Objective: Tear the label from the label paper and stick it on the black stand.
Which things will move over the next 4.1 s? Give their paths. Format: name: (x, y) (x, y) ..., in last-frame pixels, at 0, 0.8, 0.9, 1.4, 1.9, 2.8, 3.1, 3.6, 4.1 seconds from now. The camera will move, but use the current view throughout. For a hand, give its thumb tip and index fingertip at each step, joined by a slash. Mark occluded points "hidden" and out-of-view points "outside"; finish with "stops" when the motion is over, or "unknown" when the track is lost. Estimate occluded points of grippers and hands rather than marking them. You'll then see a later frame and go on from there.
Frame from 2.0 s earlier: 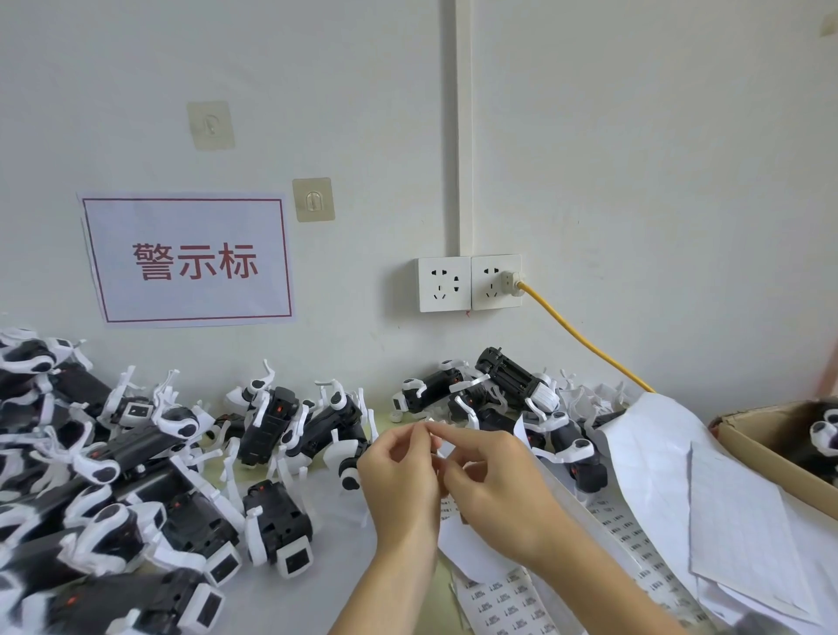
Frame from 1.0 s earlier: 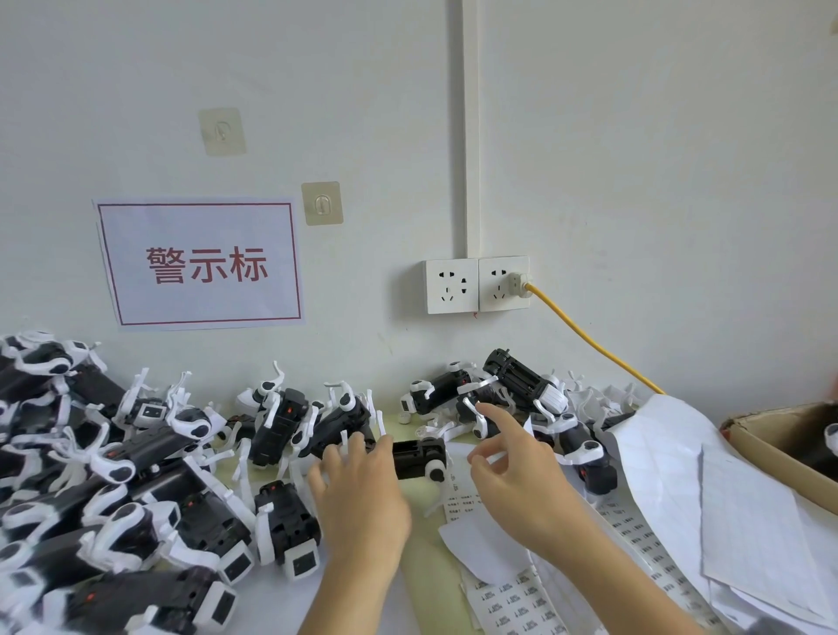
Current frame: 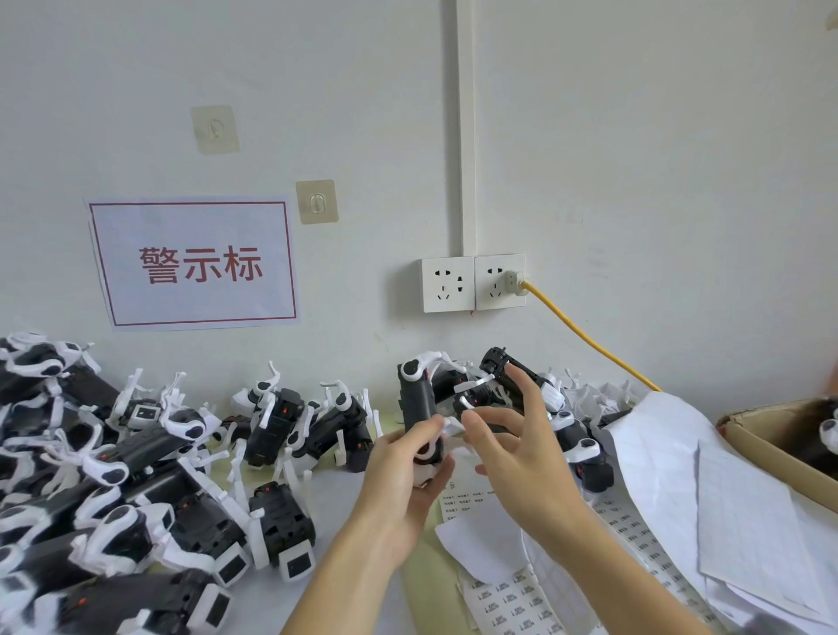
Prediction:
black and white robot dog toy: (419, 412) (438, 420) (433, 427) (421, 421) (440, 434) (455, 451) stops
left hand: (449, 418)/(451, 427) (456, 418)/(451, 428) (462, 423)/(461, 426) (446, 410)/(445, 417) (469, 433)/(432, 384) (485, 452)/(470, 385) stops
right hand: (464, 411)/(503, 356) (473, 422)/(500, 376) (474, 427)/(497, 379) (472, 418)/(483, 389) (479, 413)/(473, 419) (477, 417)/(473, 433) (482, 431)/(477, 440) (480, 426)/(472, 439) (482, 425)/(470, 435)

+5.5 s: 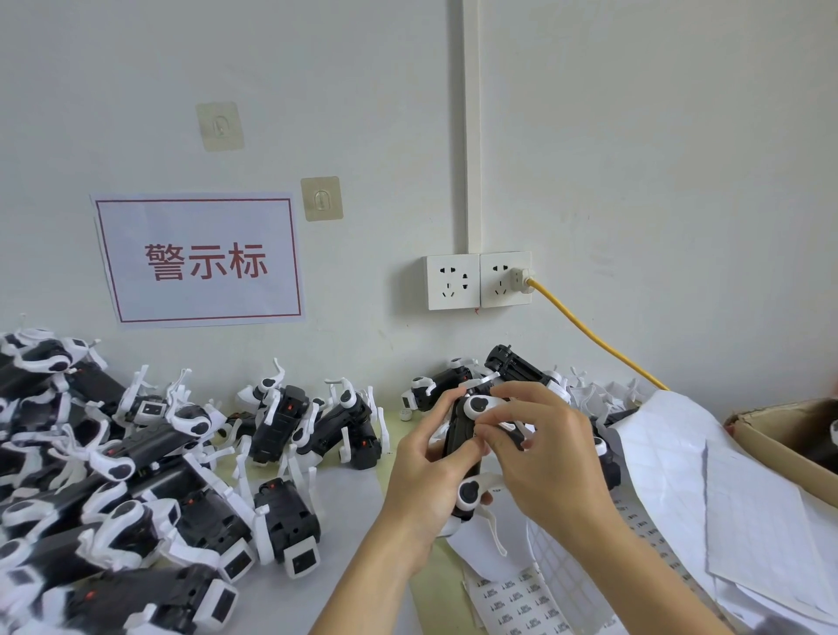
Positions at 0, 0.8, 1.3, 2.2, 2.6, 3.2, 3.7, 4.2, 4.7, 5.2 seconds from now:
black and white robot dog toy: (462, 448) (456, 447) (448, 449) (456, 453) (471, 452) (478, 400) (447, 405) (464, 398) (486, 396) (470, 404)
small white label sticker: hidden (465, 424) (451, 424) (472, 429) (483, 432) (499, 390) (463, 400) (482, 392) (513, 391) (488, 401)
left hand: (488, 439)/(483, 388) (479, 432)/(464, 384) (449, 411)/(454, 393) (466, 427)/(464, 395) (475, 436)/(490, 384) (434, 397)/(438, 397) (384, 400)/(425, 409) (390, 398)/(425, 401) (419, 390)/(440, 398) (447, 383)/(445, 406)
right hand: (480, 426)/(471, 427) (485, 415)/(484, 410) (486, 420)/(465, 410) (496, 407)/(483, 381) (494, 394)/(486, 375) (527, 384)/(524, 369) (488, 408)/(500, 363) (507, 391)/(505, 359) (539, 391)/(510, 368) (519, 393)/(498, 373)

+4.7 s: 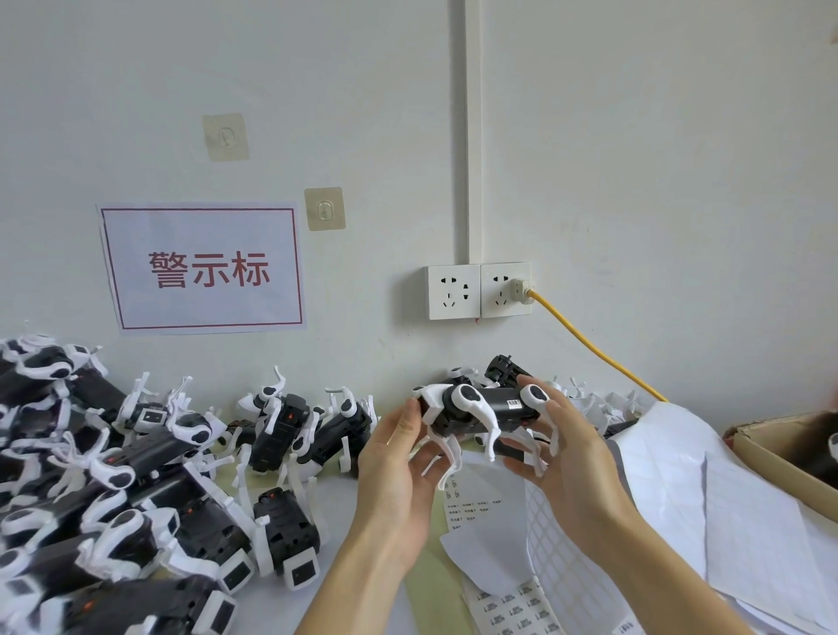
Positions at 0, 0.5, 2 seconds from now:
black and white robot dog toy: (487, 407) (470, 415) (610, 360)
small white label sticker: (513, 403) (489, 413) (633, 356)
left hand: (420, 402)/(441, 409) (448, 394)/(445, 417) (389, 425)/(442, 442)
right hand: (539, 403)/(511, 380) (519, 405)/(499, 384) (656, 352)/(628, 362)

